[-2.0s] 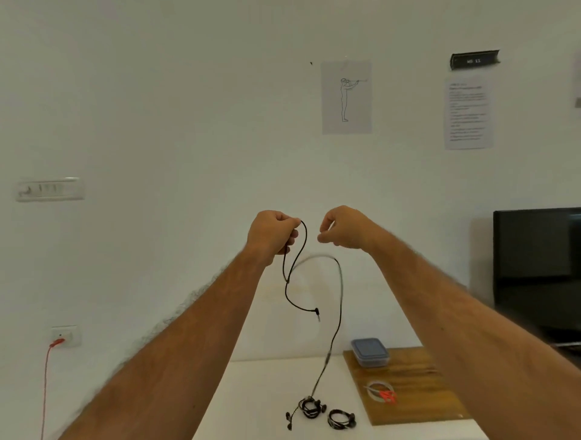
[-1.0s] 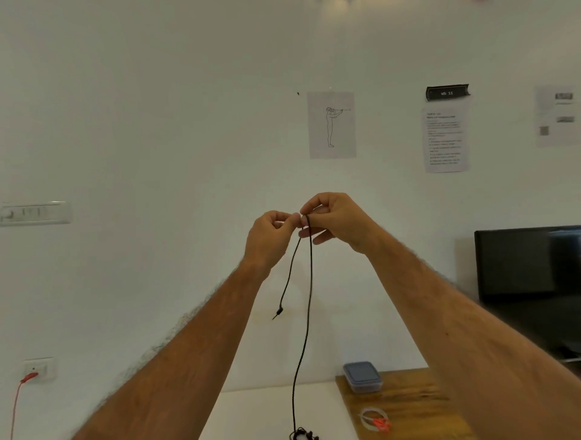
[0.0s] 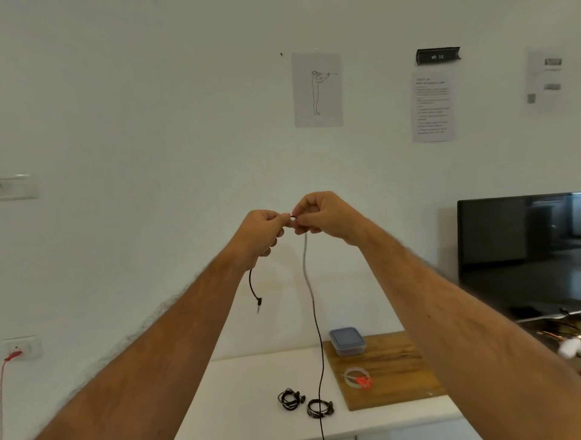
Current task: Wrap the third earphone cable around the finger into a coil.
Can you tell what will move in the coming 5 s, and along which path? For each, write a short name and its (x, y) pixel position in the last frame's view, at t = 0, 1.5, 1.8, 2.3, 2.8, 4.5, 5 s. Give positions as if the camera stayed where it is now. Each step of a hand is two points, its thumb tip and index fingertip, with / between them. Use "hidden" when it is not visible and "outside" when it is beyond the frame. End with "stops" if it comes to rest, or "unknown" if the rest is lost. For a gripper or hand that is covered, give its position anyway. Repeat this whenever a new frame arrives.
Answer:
black wired earphones: (305, 259) (308, 251) (311, 251) (298, 238) (298, 249) (298, 263) (298, 267)
left hand: (287, 213)/(293, 227) (281, 214)/(290, 230) (282, 214)/(294, 232) (282, 214)/(301, 231) (291, 212)/(299, 221) (294, 227)/(310, 232) (297, 228)/(323, 237)
right hand: (298, 220)/(296, 218) (292, 220)/(288, 219) (293, 210)/(288, 209) (295, 215)/(286, 213) (292, 217)/(286, 217) (293, 239)/(288, 235) (291, 273)/(281, 283)

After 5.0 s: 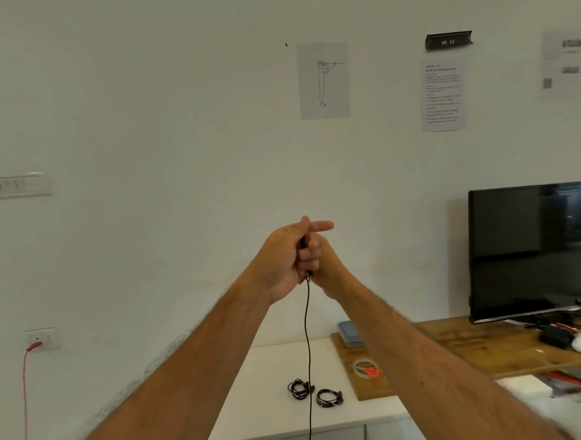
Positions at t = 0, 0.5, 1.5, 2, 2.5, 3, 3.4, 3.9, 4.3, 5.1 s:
black wired earphones: (306, 259) (318, 260) (289, 259) (286, 269) (298, 268) (309, 312) (309, 330) (293, 330) (275, 341) (299, 328)
left hand: (305, 219)/(331, 228) (322, 222)/(342, 238) (285, 226)/(296, 233) (290, 228)/(306, 270) (288, 229)/(303, 274) (290, 271)/(323, 313) (301, 300)/(323, 333) (290, 291)/(309, 302) (276, 287)/(293, 300) (300, 303)/(308, 335)
right hand: (299, 265)/(289, 275) (303, 233)/(300, 241) (283, 267)/(282, 272) (306, 250)/(295, 247) (305, 253)/(303, 248) (307, 300)/(301, 302) (308, 313)/(305, 319) (293, 352)/(287, 363) (292, 388)/(291, 387) (308, 316)/(305, 313)

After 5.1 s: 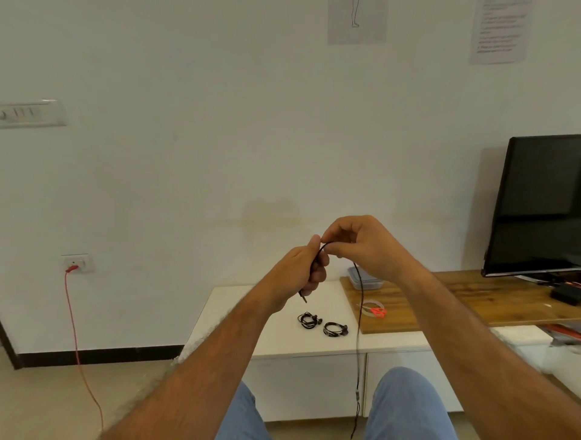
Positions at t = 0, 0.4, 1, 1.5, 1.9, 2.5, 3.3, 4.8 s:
black wired earphones: (317, 258) (319, 255) (314, 244) (295, 243) (305, 259) (320, 261) (304, 225) (327, 244)
left hand: (319, 234)/(325, 265) (325, 225)/(326, 253) (297, 197)/(331, 223) (289, 198)/(319, 226) (308, 211)/(332, 261) (305, 199)/(325, 251) (281, 173)/(315, 211) (302, 189)/(347, 227)
right hand: (326, 248)/(323, 244) (324, 235)/(320, 234) (311, 270)/(304, 278) (315, 285)/(308, 282) (327, 249)/(324, 251) (329, 230)/(324, 230) (309, 279)/(301, 286) (332, 220)/(327, 222)

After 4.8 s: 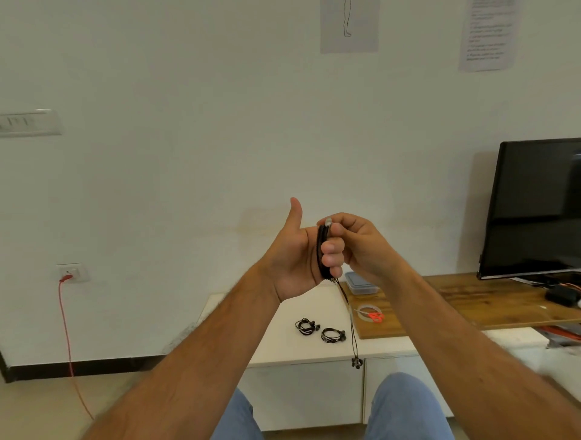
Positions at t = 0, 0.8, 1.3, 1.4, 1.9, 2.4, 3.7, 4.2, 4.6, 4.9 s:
black wired earphones: (322, 251) (322, 246) (305, 229) (303, 231) (310, 261) (317, 245) (285, 283) (275, 296) (277, 312) (277, 316)
left hand: (296, 197)/(341, 235) (308, 192)/(345, 233) (289, 183)/(328, 209) (291, 188)/(324, 213) (315, 222)/(321, 271) (311, 208)/(316, 253) (264, 252)/(269, 282) (264, 269)/(261, 295) (273, 291)/(262, 309) (274, 291)/(267, 312)
right hand: (327, 227)/(321, 229) (315, 253)/(315, 252) (309, 268)/(297, 273) (308, 265)/(298, 272) (317, 262)/(318, 264) (328, 230)/(326, 229) (286, 286)/(286, 282) (278, 299)/(278, 288) (277, 303)/(273, 308) (281, 309)/(277, 313)

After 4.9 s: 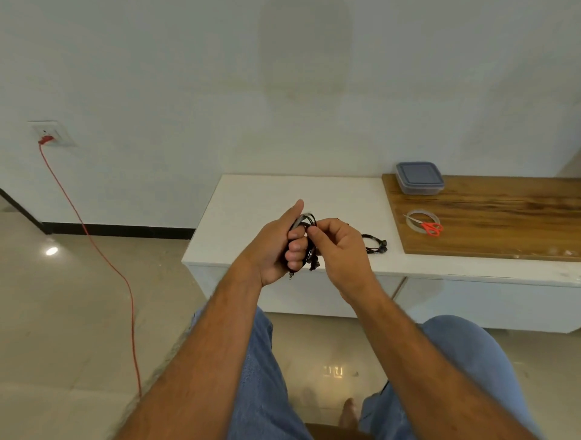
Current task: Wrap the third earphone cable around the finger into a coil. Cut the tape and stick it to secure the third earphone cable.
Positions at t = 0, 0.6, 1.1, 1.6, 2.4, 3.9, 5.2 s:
black wired earphones: (307, 242) (301, 243) (291, 235) (296, 237) stops
left hand: (304, 202)/(291, 237) (288, 214)/(301, 231) (275, 222)/(285, 233) (284, 231)/(280, 229) (285, 226)/(280, 226) (401, 221)/(401, 211) (398, 218)/(399, 220)
right hand: (313, 229)/(306, 234) (306, 229)/(305, 238) (296, 224)/(297, 232) (299, 227)/(303, 236) (306, 225)/(307, 225) (430, 226)/(431, 217) (426, 226)/(430, 219)

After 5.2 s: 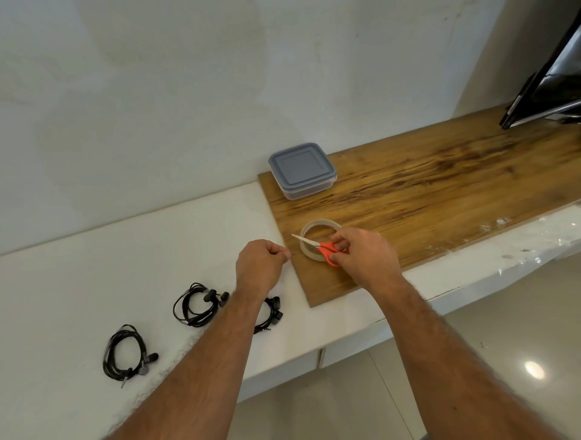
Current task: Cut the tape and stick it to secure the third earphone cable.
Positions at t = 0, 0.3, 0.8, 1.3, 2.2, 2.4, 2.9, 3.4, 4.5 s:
orange-handled scissors: (323, 249) (314, 252) (316, 254) (337, 313) (317, 302) (317, 298) (323, 290) (326, 272) hidden
left hand: (287, 250)/(288, 253) (275, 264)/(274, 268) (270, 289)/(265, 294) (280, 286)/(274, 288) (278, 292)/(273, 294) (277, 293)/(273, 296) (270, 283)/(271, 290) (258, 283)/(259, 288) (145, 439)/(151, 437)
right hand: (327, 253)/(330, 238) (314, 259)/(321, 255) (315, 261)/(320, 251) (334, 309)/(331, 318) (312, 296)/(312, 309) (311, 296)/(310, 305) (318, 294)/(319, 295) (327, 271)/(327, 266) (227, 286)/(228, 270)

